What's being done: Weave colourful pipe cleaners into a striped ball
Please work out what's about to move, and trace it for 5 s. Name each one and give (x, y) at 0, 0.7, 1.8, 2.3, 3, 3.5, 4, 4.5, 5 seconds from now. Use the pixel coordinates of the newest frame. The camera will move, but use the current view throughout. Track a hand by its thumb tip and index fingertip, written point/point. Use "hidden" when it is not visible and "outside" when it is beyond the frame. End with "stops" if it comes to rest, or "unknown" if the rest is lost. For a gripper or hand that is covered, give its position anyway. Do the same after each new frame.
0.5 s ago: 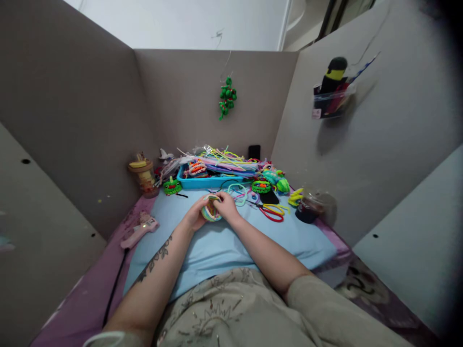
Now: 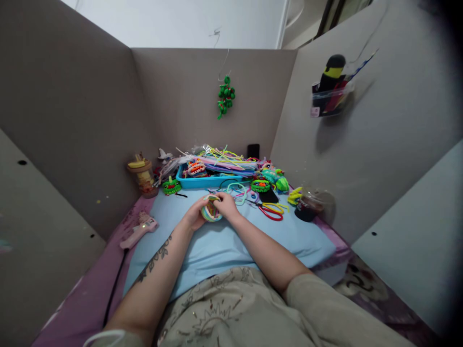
left hand: (209, 201)/(215, 196) (210, 200)/(216, 201) (212, 203)/(216, 200) (210, 200)/(216, 201) (211, 201)/(217, 201) (207, 200)/(206, 190) (209, 206)/(211, 192) (203, 195)/(215, 197) (200, 192)/(210, 191)
right hand: (215, 202)/(211, 200) (214, 205)/(210, 207) (215, 205)/(215, 201) (214, 202)/(212, 201) (212, 200)/(209, 200) (216, 198)/(213, 196) (219, 199)/(218, 200) (213, 200)/(206, 196) (203, 204)/(201, 203)

